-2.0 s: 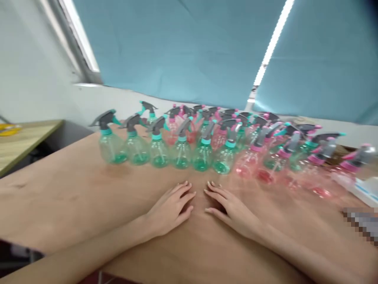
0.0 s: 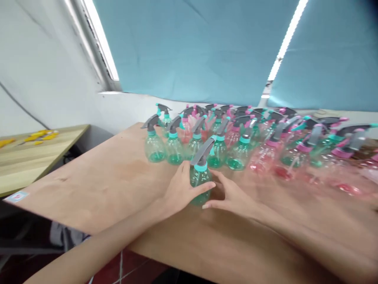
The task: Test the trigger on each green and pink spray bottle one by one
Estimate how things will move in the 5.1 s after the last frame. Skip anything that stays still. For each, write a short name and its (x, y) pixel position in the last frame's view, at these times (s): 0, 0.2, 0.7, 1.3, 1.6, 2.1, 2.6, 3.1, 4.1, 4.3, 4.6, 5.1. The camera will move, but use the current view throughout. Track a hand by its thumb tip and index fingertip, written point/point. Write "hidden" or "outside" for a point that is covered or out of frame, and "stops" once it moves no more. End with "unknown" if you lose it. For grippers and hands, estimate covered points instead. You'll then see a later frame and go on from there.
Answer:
green spray bottle: (200, 179) (236, 179) (260, 178) (253, 171) (257, 169) (260, 168) (256, 170) (256, 169) (255, 170) (255, 170) (257, 170) (260, 170)
left hand: (213, 184)/(200, 168) (250, 187)/(233, 163) (276, 165)/(276, 151) (255, 160)/(263, 147) (256, 163)/(264, 156) (258, 163)/(262, 160) (258, 161)/(263, 150) (258, 161)/(261, 153) (259, 161)/(263, 154) (258, 161)/(263, 153) (259, 162)/(261, 155) (258, 162)/(262, 158)
right hand: (205, 205)/(206, 167) (226, 205)/(228, 167) (250, 208)/(249, 161) (260, 197)/(250, 179) stops

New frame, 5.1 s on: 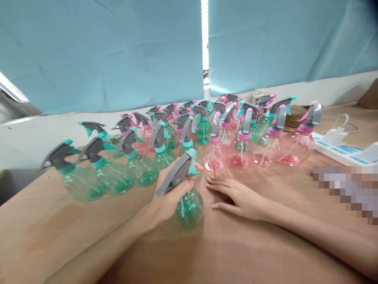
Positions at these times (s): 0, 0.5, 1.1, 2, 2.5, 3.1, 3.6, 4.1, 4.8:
left hand: (193, 180)/(198, 172) (194, 179)/(201, 172) (192, 179)/(195, 181) unknown

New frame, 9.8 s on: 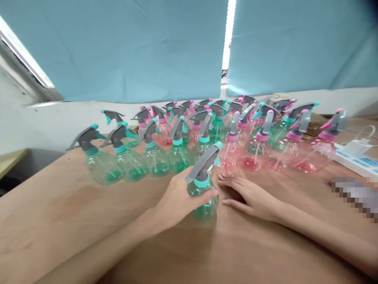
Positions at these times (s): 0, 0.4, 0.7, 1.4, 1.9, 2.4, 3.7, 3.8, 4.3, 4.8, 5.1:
green spray bottle: (203, 189) (131, 206) (53, 209) (76, 170) (75, 171) (73, 163) stops
green spray bottle: (100, 161) (100, 161) (100, 161) (98, 170) (98, 171) (84, 191) (206, 194) (202, 192) (196, 186) (198, 185) (198, 183)
left hand: (214, 191)/(209, 175) (146, 204)/(149, 185) (53, 199)/(58, 195) (72, 160)/(73, 156) (71, 162)/(70, 158) (21, 208)/(22, 197) (213, 180)/(224, 165) (209, 177)/(218, 162) (203, 172)/(211, 163) (206, 173)/(217, 159) (208, 172)/(215, 150)
right hand: (226, 203)/(218, 183) (179, 193)/(175, 186) (102, 189)/(105, 176) (84, 173)/(98, 160) (79, 177)/(99, 159) (64, 203)/(88, 175) (225, 198)/(217, 183) stops

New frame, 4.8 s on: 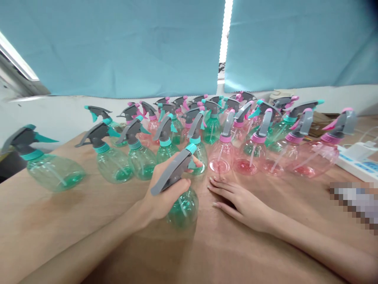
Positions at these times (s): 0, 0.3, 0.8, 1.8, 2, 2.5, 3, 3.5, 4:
left hand: (190, 183)/(203, 167) (193, 181)/(203, 156) (195, 180)/(204, 158) (191, 177)/(201, 161) (191, 177)/(200, 161) (187, 181)/(192, 178) (194, 177)/(200, 165) (192, 178)/(201, 163) (194, 178)/(201, 162)

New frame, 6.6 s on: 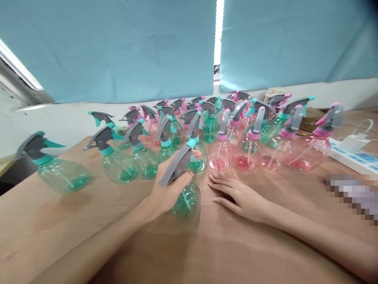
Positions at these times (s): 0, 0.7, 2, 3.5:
left hand: (191, 171)/(198, 157) (192, 170)/(196, 161) (191, 169)/(199, 156) (190, 177)/(195, 173)

